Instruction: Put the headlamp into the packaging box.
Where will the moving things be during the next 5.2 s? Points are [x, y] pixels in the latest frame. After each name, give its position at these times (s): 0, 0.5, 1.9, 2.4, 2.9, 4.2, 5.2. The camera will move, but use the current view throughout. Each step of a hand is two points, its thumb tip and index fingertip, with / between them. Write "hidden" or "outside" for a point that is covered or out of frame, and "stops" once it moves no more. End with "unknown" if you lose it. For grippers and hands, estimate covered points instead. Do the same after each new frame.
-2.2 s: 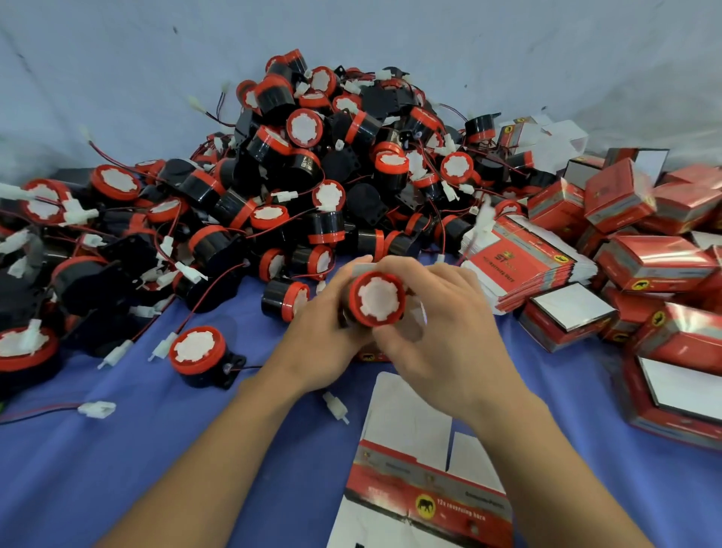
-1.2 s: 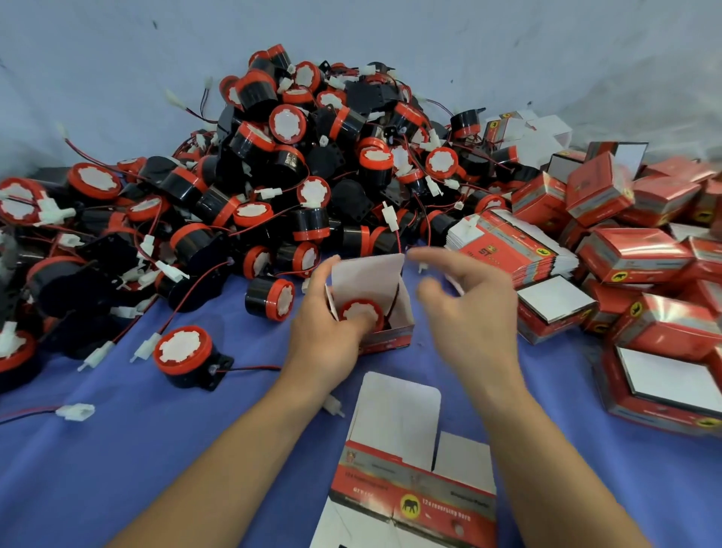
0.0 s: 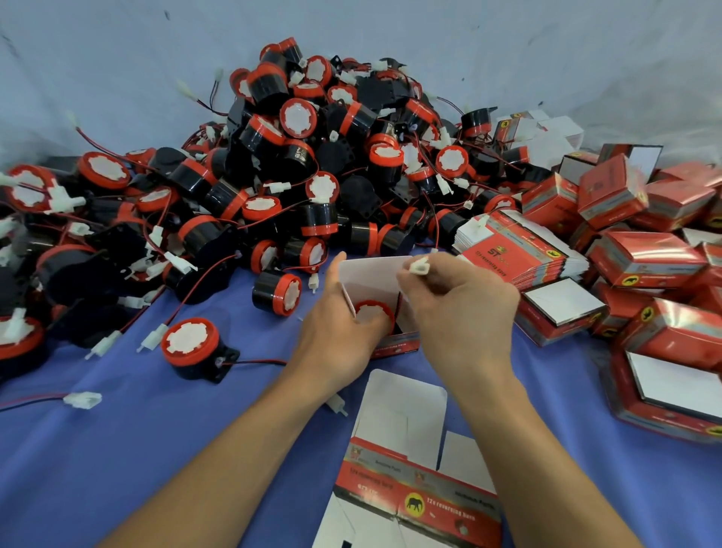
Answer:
red and black round headlamp with wire: [372, 313] [370, 314] [362, 311] [354, 306] [350, 307] [348, 308] [373, 314]
red and white packaging box: [379, 315] [376, 314] [376, 315] [368, 311] [364, 314] [364, 317] [387, 318]
left hand: [380, 308]/[347, 247] [379, 309]/[361, 259] [384, 303]/[344, 259] [375, 302]/[348, 271] [372, 299]/[354, 275] [366, 296]/[339, 257] [349, 284]/[389, 274]
right hand: [410, 265]/[404, 266] [399, 302]/[388, 302] [398, 346]/[385, 341] [395, 338]/[370, 339] [388, 304]/[379, 303] [395, 316]/[384, 293] [406, 312]/[393, 295]

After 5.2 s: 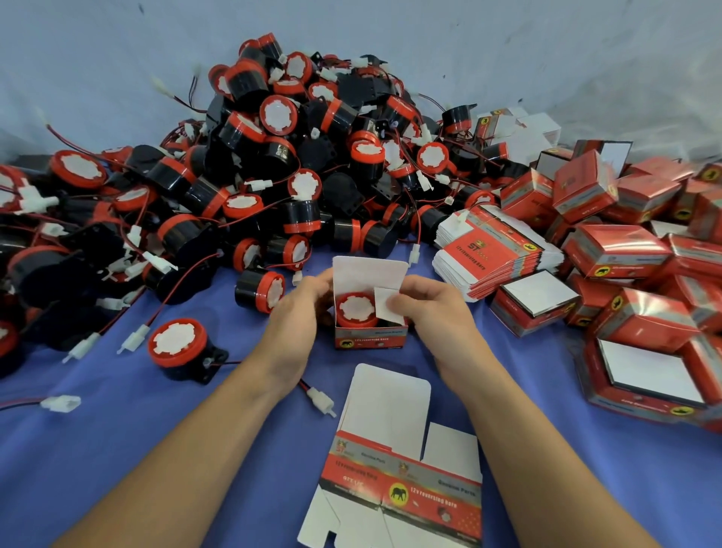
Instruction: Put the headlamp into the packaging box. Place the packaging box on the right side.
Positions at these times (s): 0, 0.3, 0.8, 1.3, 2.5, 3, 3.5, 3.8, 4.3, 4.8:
red and white packaging box: [370, 313] [371, 317] [372, 326] [370, 328] [372, 328] [372, 328] [377, 297] [374, 292] [664, 124] outside
left hand: [331, 280]/[371, 270] [351, 304]/[371, 274] [354, 313]/[371, 295] [360, 348]/[374, 300] [367, 326]/[374, 291] [374, 322]/[375, 292] [364, 297]/[360, 281] [360, 281]/[362, 284] [488, 156]/[502, 164] [402, 403]/[422, 339]
right hand: [389, 307]/[376, 290] [387, 309]/[372, 284] [400, 299]/[382, 294] [384, 348]/[373, 299] [388, 322]/[378, 292] [370, 322]/[371, 284] [372, 329]/[383, 286] [373, 303]/[387, 279] [658, 141]/[561, 179] [442, 366]/[431, 335]

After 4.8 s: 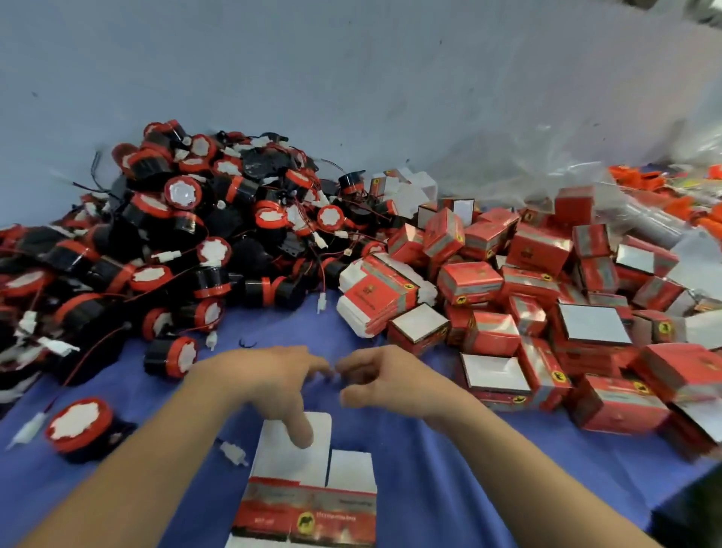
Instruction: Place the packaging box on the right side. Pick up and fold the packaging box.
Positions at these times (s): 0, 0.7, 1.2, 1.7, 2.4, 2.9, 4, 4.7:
red and white packaging box: [305, 501] [300, 359] [263, 340] [278, 331] [273, 336] [272, 339] [273, 345] [271, 345]
left hand: [311, 440]/[331, 378] [268, 327]/[257, 322] [317, 371]/[323, 332] [286, 344]/[306, 337] [276, 336]/[291, 317] [254, 323]/[268, 309] [240, 333]/[266, 333] [236, 342]/[256, 351]
right hand: [342, 399]/[333, 373] [340, 348]/[348, 326] [323, 338]/[315, 324] [284, 347]/[299, 300] [286, 373]/[277, 342] [303, 331]/[313, 359] [298, 330]/[315, 301] [287, 347]/[297, 304]

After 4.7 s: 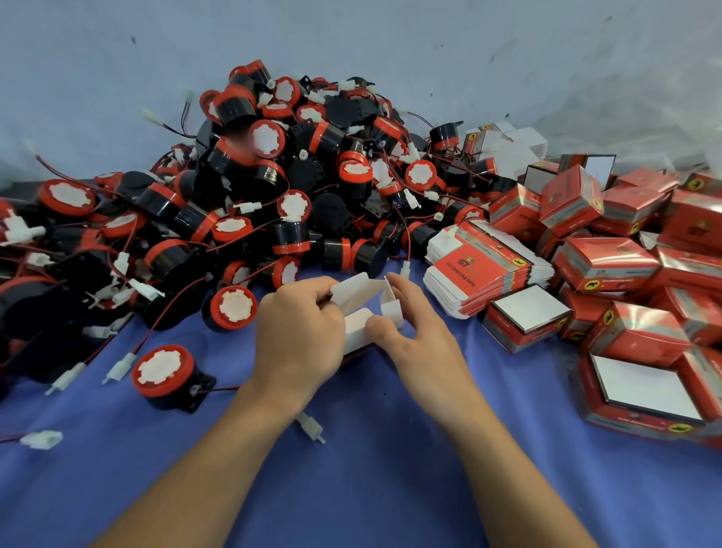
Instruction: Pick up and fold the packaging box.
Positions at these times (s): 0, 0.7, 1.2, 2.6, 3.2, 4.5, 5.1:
red and white packaging box: [361, 314] [367, 308] [374, 315] [367, 322] [373, 328] [387, 344] [377, 340]
left hand: [316, 305]/[338, 318] [337, 297]/[330, 324] [344, 290]/[357, 296] [348, 305]/[372, 284] [358, 310]/[376, 283] [378, 316]/[396, 314] [364, 334]/[378, 304]
right hand: [372, 319]/[385, 270] [367, 322]/[377, 282] [390, 316]/[393, 287] [389, 298]/[382, 290] [392, 315]/[385, 302] [405, 326]/[389, 309] [388, 336]/[383, 311]

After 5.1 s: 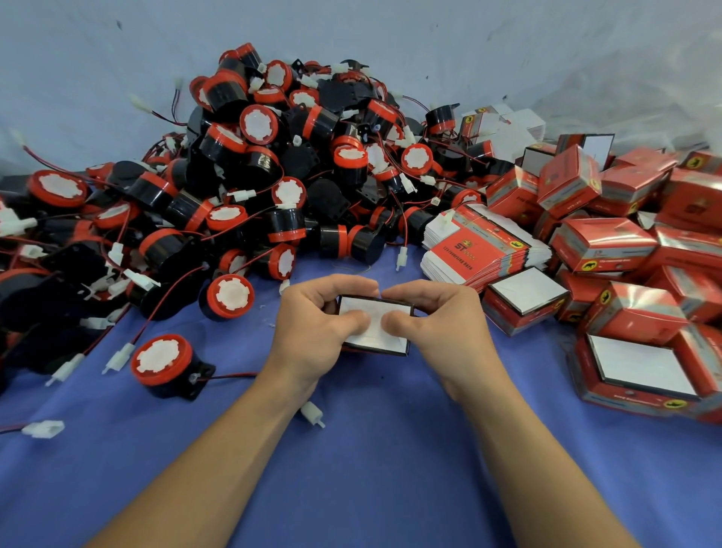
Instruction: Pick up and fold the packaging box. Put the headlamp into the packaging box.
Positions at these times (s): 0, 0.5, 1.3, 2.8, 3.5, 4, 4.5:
red and white packaging box: [375, 325] [371, 324] [370, 322] [329, 307] [321, 299] [323, 298] [338, 303]
red and black round headlamp with wire: [364, 244] [364, 244] [364, 244] [364, 244] [361, 240] [375, 242] [378, 237]
left hand: [362, 320]/[375, 289] [356, 305]/[375, 286] [357, 293]/[371, 282] [309, 280]/[312, 258] [291, 268]/[303, 265] [288, 270]/[300, 266] [311, 269]/[319, 267]
right hand: [385, 321]/[380, 296] [381, 316]/[372, 301] [390, 286]/[374, 285] [359, 348]/[348, 354] [371, 245]/[368, 204] [373, 267]/[367, 228] [349, 278]/[380, 219]

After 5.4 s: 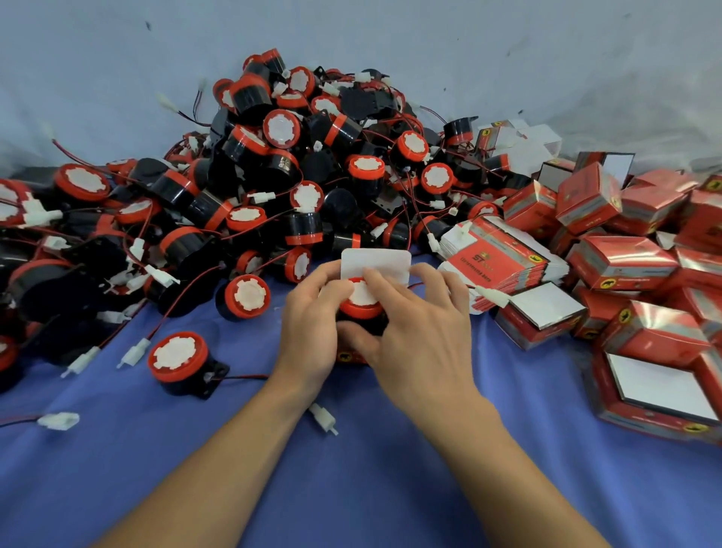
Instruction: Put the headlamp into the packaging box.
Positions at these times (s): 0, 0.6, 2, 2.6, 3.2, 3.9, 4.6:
red and white packaging box: [370, 316] [377, 319] [375, 314] [377, 292] [368, 290] [382, 297] [386, 305]
red and black round headlamp with wire: [363, 301] [369, 320] [362, 318] hidden hidden hidden hidden
left hand: [347, 284]/[366, 264] [371, 307]/[366, 259] [354, 308]/[337, 243] [385, 309]/[402, 311] [394, 322]/[395, 336] [402, 348]/[411, 339] [396, 360]/[411, 331]
right hand: [343, 317]/[376, 281] [427, 294]/[428, 300] [410, 346]/[394, 342] [408, 335]/[389, 325] [398, 307]/[381, 306] [404, 339]/[382, 328] [422, 304]/[394, 295]

